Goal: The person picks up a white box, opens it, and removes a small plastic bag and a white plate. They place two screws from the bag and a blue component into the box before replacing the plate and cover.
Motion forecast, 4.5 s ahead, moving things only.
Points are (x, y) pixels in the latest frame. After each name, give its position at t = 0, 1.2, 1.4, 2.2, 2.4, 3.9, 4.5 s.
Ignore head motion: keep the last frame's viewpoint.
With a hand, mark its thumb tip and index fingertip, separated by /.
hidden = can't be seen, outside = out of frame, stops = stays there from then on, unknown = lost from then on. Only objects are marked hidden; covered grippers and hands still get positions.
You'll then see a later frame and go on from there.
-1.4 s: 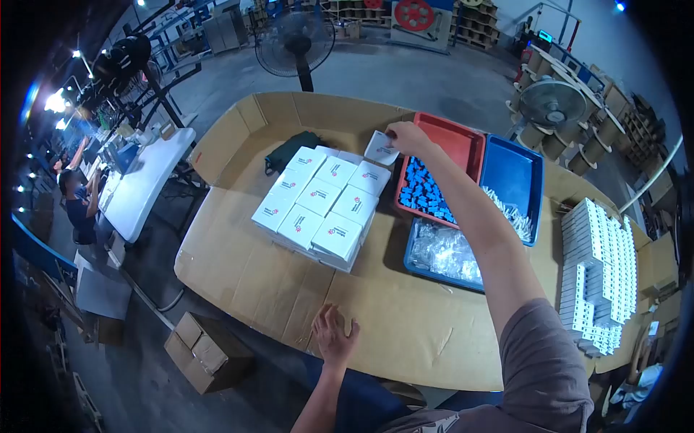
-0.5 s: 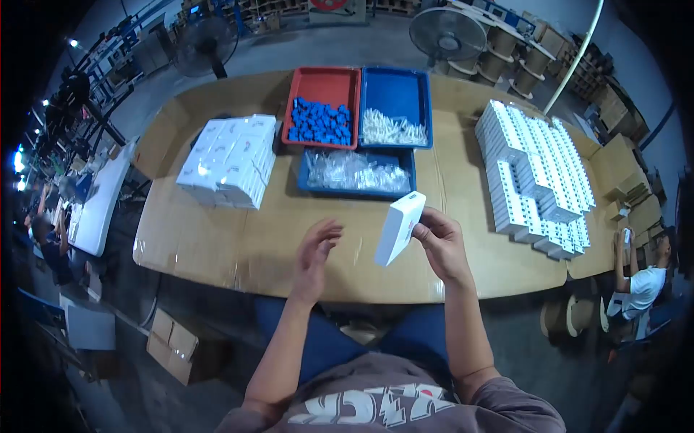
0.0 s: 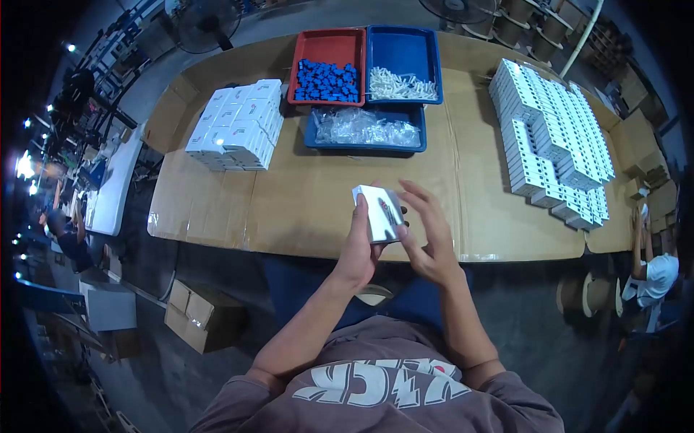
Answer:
white box base: (376, 213) (376, 219) (383, 221) (359, 230) (355, 227) (356, 218) (353, 221)
white square cover plate: (383, 213) (383, 221) (391, 224) (368, 230) (363, 226) (363, 218) (361, 221)
left hand: (356, 197)/(384, 189) (369, 205)/(389, 205) (375, 209)/(395, 210) (348, 218)/(371, 215) (342, 215)/(351, 196) (353, 226)/(355, 197) (352, 232)/(350, 201)
right hand: (400, 230)/(400, 193) (382, 242)/(380, 195) (391, 244)/(388, 199) (372, 249)/(363, 207) (365, 241)/(357, 203) (366, 251)/(367, 218) (366, 249)/(366, 220)

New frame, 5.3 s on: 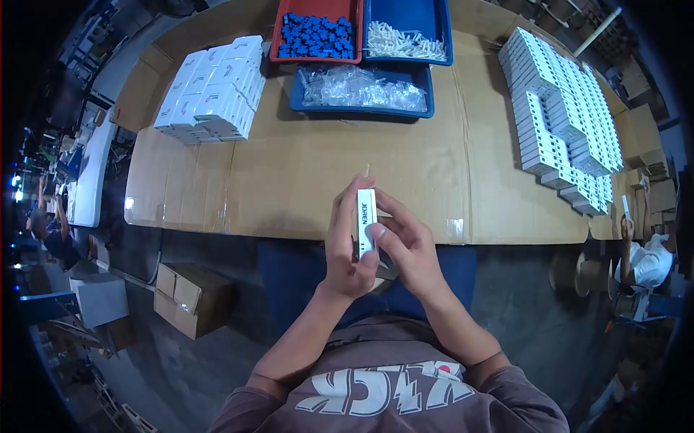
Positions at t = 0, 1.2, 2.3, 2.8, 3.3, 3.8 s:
white box base: (365, 220) (347, 252) (365, 241) (367, 240) (358, 222) (348, 215)
white square cover plate: (374, 216) (358, 240) (375, 239) (378, 239) (366, 216) (356, 213)
left hand: (375, 255)/(353, 180) (345, 276)/(342, 215) (339, 216)/(381, 208) (343, 220)/(378, 210) (355, 218)/(352, 192) (344, 210)/(366, 207)
right hand: (374, 230)/(372, 196) (367, 256)/(350, 222) (363, 282)/(364, 213) (380, 281)/(368, 210) (393, 236)/(375, 193) (366, 244)/(363, 208)

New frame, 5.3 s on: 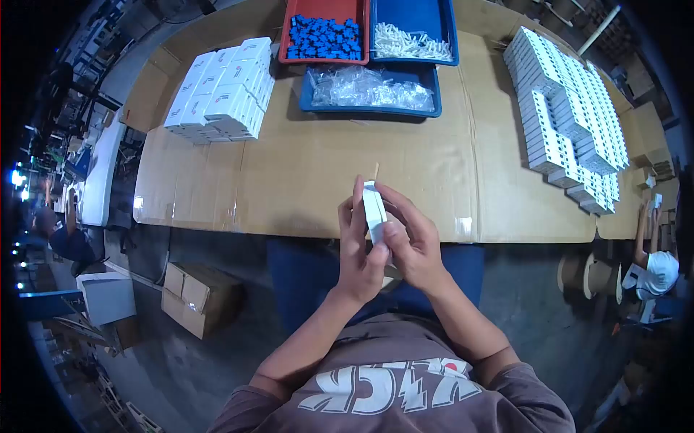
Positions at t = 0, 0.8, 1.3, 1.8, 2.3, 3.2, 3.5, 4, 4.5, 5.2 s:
white box base: (373, 212) (369, 218) (362, 224) (369, 212) (358, 217) (352, 220) (357, 224) (350, 236) (352, 254) (356, 229)
white square cover plate: (381, 209) (378, 220) (372, 225) (377, 209) (365, 219) (362, 219) (365, 220) (358, 232) (364, 240) (364, 226)
left hand: (388, 242)/(362, 186) (356, 242)/(364, 188) (355, 259)/(348, 194) (354, 214)/(359, 182) (350, 223)/(354, 188) (355, 244)/(336, 190) (359, 258)/(344, 194) (351, 276)/(343, 207) (348, 295)/(347, 217) (328, 212)/(363, 190)
right hand: (382, 225)/(380, 189) (367, 256)/(384, 193) (371, 258)/(373, 200) (370, 241)/(381, 193) (365, 252)/(372, 206) (384, 229)/(381, 197) (361, 235)/(363, 205) (348, 250)/(356, 212) (365, 254)/(357, 220) (365, 260)/(363, 199)

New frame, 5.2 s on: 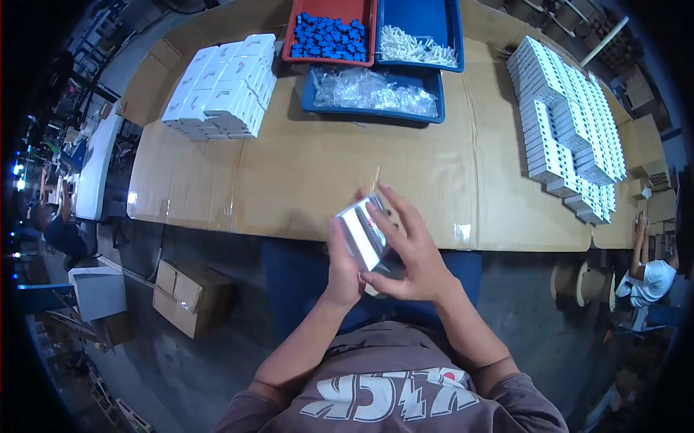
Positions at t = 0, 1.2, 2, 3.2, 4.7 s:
white square cover plate: (369, 232) (373, 217) (370, 221) (371, 224) (363, 234)
left hand: (333, 217)/(367, 195) (362, 220)/(379, 215) (355, 214)/(377, 219) (368, 257)/(350, 197) (351, 282)/(343, 201)
right hand: (368, 267)/(369, 205) (391, 234)/(378, 201) (381, 242)/(377, 214) (360, 235)/(365, 205) (346, 256)/(362, 212)

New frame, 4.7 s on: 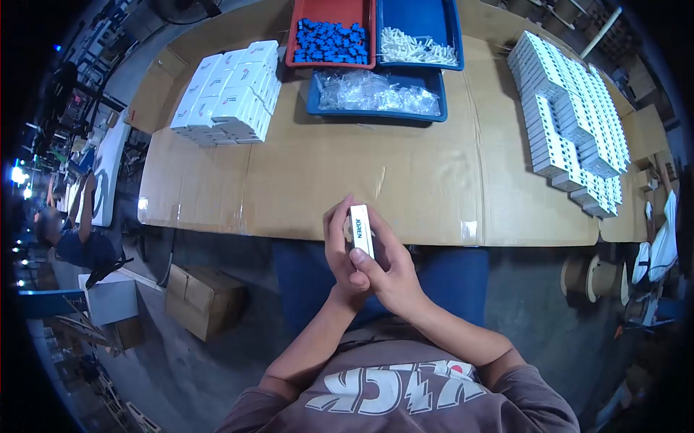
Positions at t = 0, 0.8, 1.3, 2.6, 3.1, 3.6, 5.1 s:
white box base: (360, 231) (349, 232) (360, 224) (382, 235) (377, 236) (356, 230) (355, 213)
white square cover plate: (369, 231) (357, 230) (370, 227) (388, 230) (382, 230) (361, 210) (369, 207)
left hand: (357, 277)/(348, 200) (328, 250)/(341, 209) (343, 233)/(352, 200) (367, 207)/(395, 212) (356, 209)/(384, 211) (348, 212)/(361, 201) (332, 212)/(360, 187)
right hand: (352, 252)/(367, 210) (349, 250)/(351, 215) (370, 255)/(372, 215) (391, 213)/(410, 226) (384, 216)/(403, 225) (381, 224)/(380, 220) (371, 215)/(367, 222)

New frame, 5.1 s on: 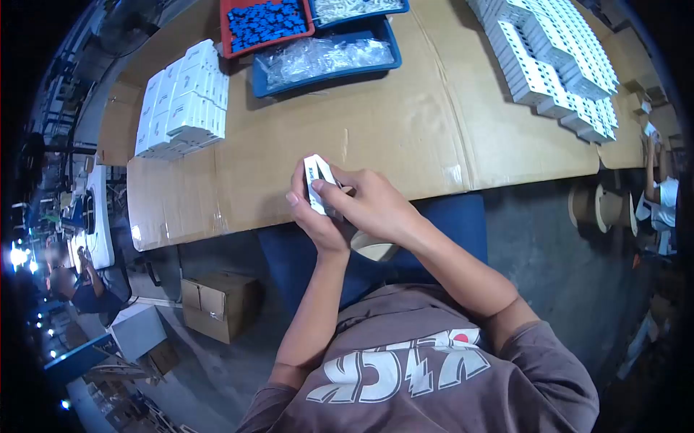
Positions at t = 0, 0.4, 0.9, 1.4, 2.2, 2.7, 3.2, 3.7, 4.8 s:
white box base: (317, 185) (317, 174) (319, 167) (324, 169) (316, 155) stops
white square cover plate: (327, 176) (323, 162) (380, 143) (385, 145) (384, 147) (384, 147) (384, 147) (384, 147) hidden
small clear plastic bag of screws: hidden hidden hidden hidden (344, 43) (341, 32) (341, 81) (297, 170) (314, 180)
left hand: (283, 193)/(312, 158) (277, 174)/(308, 150) (306, 164)/(295, 149) (342, 187)/(305, 153) (337, 167)/(287, 142) (335, 167)/(288, 145) (297, 129)/(302, 120) (280, 151)/(301, 156) (301, 169)/(307, 174)
right hand: (323, 185)/(328, 193) (318, 166)/(337, 186) (386, 138)/(389, 135) (395, 162)/(404, 138) (344, 36)/(350, 35) (351, 26)/(353, 28) (363, 82)/(365, 77) (357, 129)/(351, 121) (333, 169)/(327, 159)

